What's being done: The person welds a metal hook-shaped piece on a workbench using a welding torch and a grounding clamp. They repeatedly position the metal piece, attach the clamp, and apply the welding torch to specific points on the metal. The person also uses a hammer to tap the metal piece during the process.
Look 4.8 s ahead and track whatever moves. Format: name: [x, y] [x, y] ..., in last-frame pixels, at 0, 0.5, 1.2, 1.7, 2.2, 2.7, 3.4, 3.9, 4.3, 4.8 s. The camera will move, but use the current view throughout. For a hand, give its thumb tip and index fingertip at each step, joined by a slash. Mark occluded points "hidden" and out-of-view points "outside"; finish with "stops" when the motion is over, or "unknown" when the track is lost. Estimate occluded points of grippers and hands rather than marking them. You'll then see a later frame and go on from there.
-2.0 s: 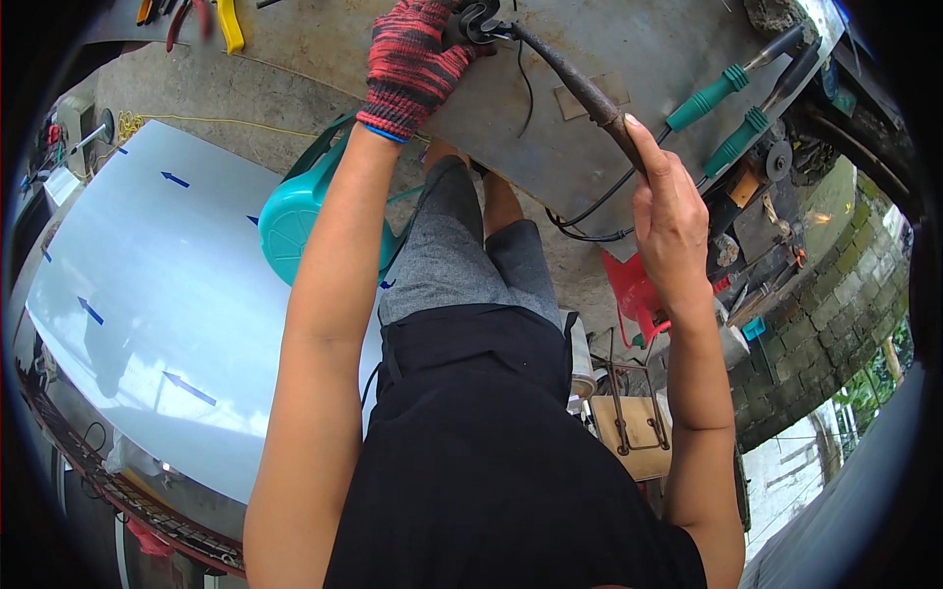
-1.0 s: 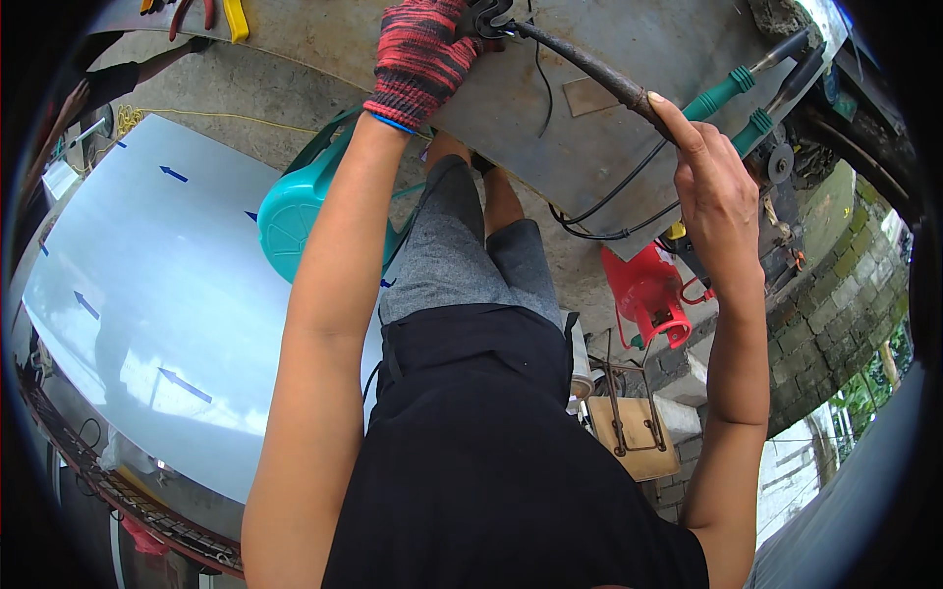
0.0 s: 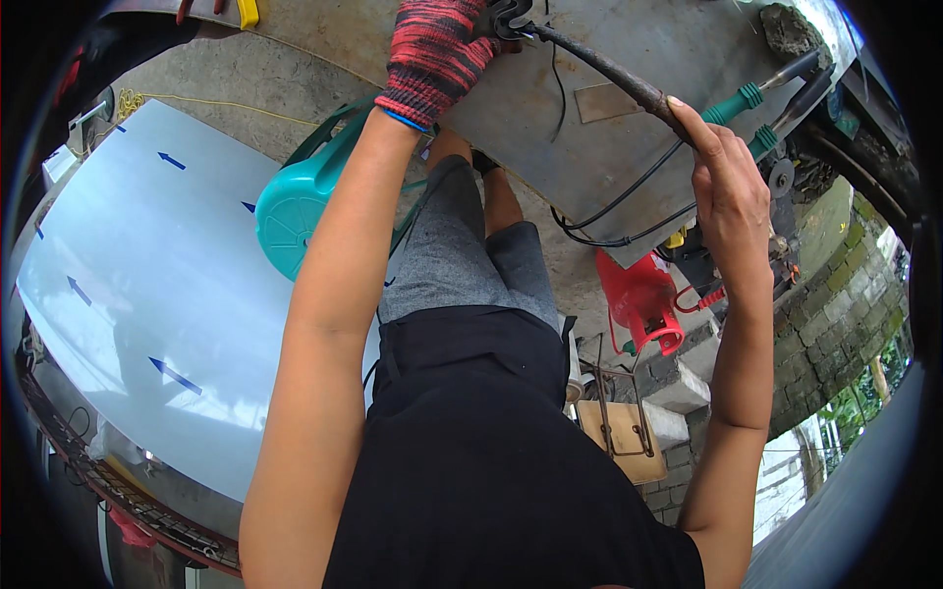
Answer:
S-shaped metal piece: [505, 18] [507, 18] [509, 16] [508, 14] [508, 15] [508, 15] [506, 22] [502, 27] [506, 43] [474, 49]
rusty soldering iron with bent tip: [637, 87] [639, 85] [639, 83] [637, 75] [631, 71] [641, 77] [735, 99] [742, 84] [766, 57] [862, 287]
left hand: [509, 38]/outside [513, 37]/outside [516, 41]/outside [511, 36]/outside [508, 38]/outside [504, 34]/outside [517, 53]/outside [507, 65]/outside [510, 84]/[523, 2] [487, 80]/[480, 16]
right hand: [707, 161]/[680, 101] [714, 153]/[686, 97] [715, 157]/[688, 104] [714, 151]/[685, 96] [718, 150]/[687, 91] [724, 168]/[701, 106] [716, 231]/[745, 183] [703, 237]/[731, 187] [713, 241]/[743, 193] [781, 306]/[796, 303]

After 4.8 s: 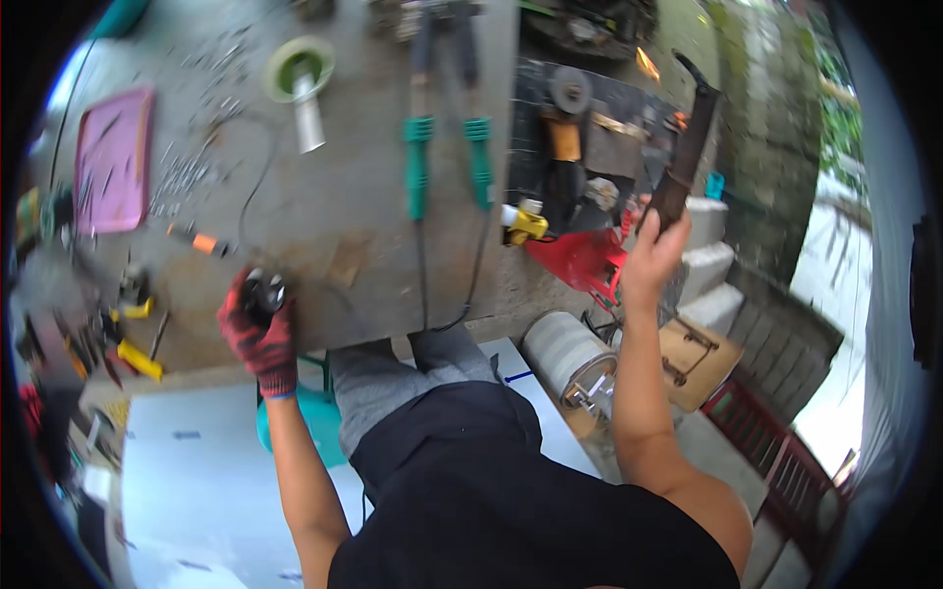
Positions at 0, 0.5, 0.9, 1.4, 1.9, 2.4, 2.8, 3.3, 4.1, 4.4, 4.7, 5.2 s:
S-shaped metal piece: [264, 293] [244, 286] [244, 286] [248, 283] [253, 284] [274, 278] [282, 294] [273, 332] [271, 342] [276, 341] [264, 333] [238, 289]
rusty soldering iron with bent tip: [687, 150] [666, 152] [658, 149] [651, 147] [652, 170] [652, 170] [652, 170] hidden hidden hidden hidden hidden
left hand: [290, 297]/[245, 273] [263, 286]/[215, 276] [261, 284]/[215, 274] [263, 282]/[217, 272] [275, 280]/[227, 268] [302, 279]/[254, 250] [301, 296]/[268, 273] [304, 340]/[267, 312] [303, 347]/[264, 319] [307, 347]/[269, 319] [290, 332]/[254, 313] [273, 290]/[226, 280]
right hand: [650, 213]/[666, 193] [643, 175]/[656, 171] [633, 172]/[646, 167] [627, 169]/[643, 166] [636, 165]/[657, 166] [548, 240]/[558, 217] [462, 271]/[453, 245] [309, 302]/[301, 291] [290, 311]/[284, 302] [290, 313]/[284, 304] [285, 306]/[279, 297] [258, 208]/[254, 198]

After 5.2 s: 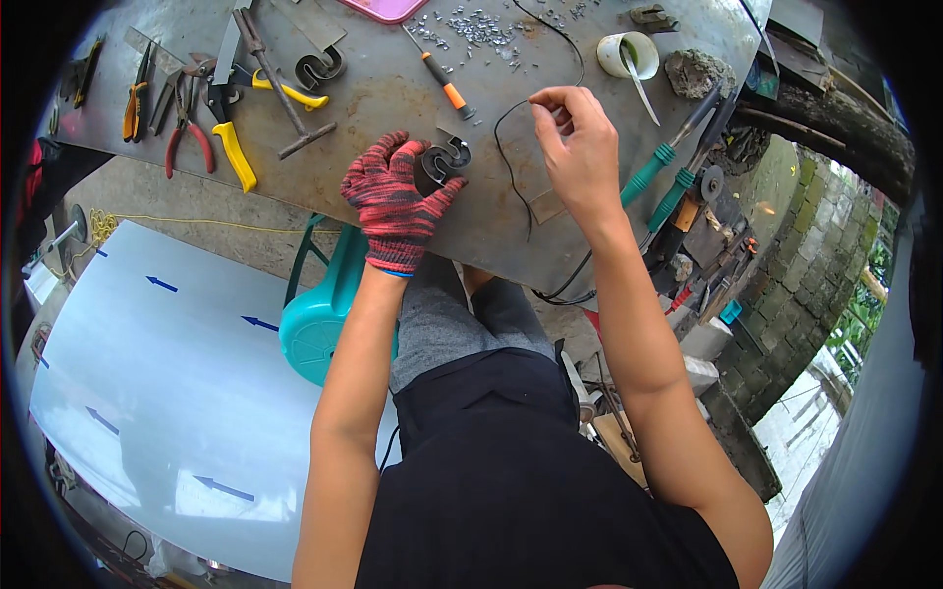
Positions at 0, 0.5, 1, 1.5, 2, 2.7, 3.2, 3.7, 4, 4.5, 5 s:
left hand: [454, 186]/[419, 145] [389, 147]/[382, 127] [391, 147]/[383, 128] [391, 149]/[385, 130] [393, 149]/[387, 130] [393, 149]/[387, 130] [393, 149]/[388, 131] [394, 149]/[387, 130] [392, 146]/[385, 129] [407, 161]/[384, 124] [460, 183]/[424, 145]
right hand: [538, 113]/[539, 104] [531, 76]/[531, 68] [481, 63]/[479, 54] [465, 32]/[461, 24] [458, 36]/[455, 26] [450, 23]/[439, 19] [441, 29]/[436, 21] [434, 29]/[437, 20] [474, 40]/[486, 35] [502, 165]/[510, 152] [476, 157]/[486, 141]

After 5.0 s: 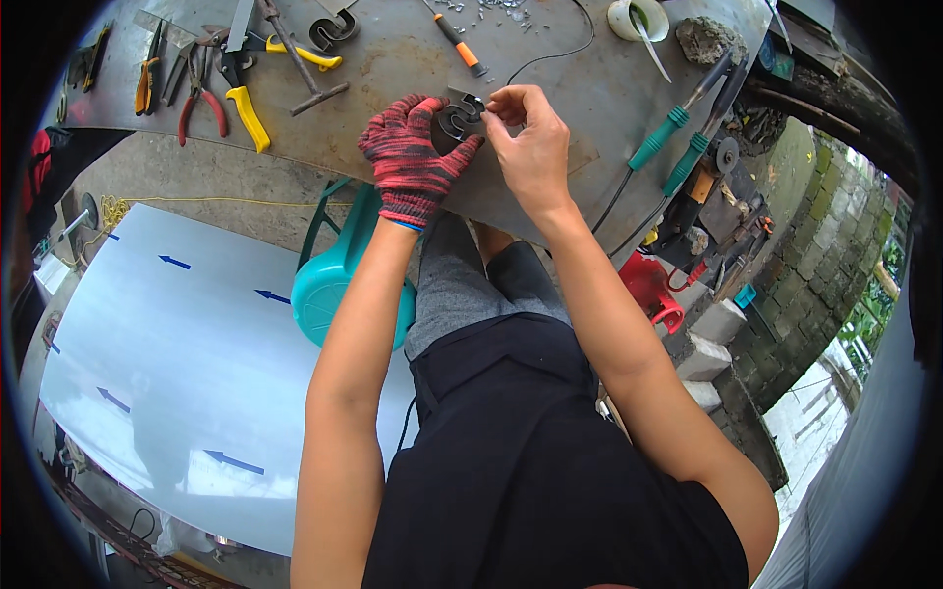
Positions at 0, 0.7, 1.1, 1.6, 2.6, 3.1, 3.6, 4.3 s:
thin metal flux applicator strip: [651, 50] [651, 50] [651, 50] [651, 50] [687, 60] [677, 64] [573, 137] [534, 144]
right hand: [489, 114]/[499, 98] [490, 111]/[503, 96] [546, 119]/[556, 110] [537, 66]/[546, 56] [705, 88]/[710, 81] [704, 94]/[708, 87] [625, 162]/[629, 148] [551, 155]/[548, 142]

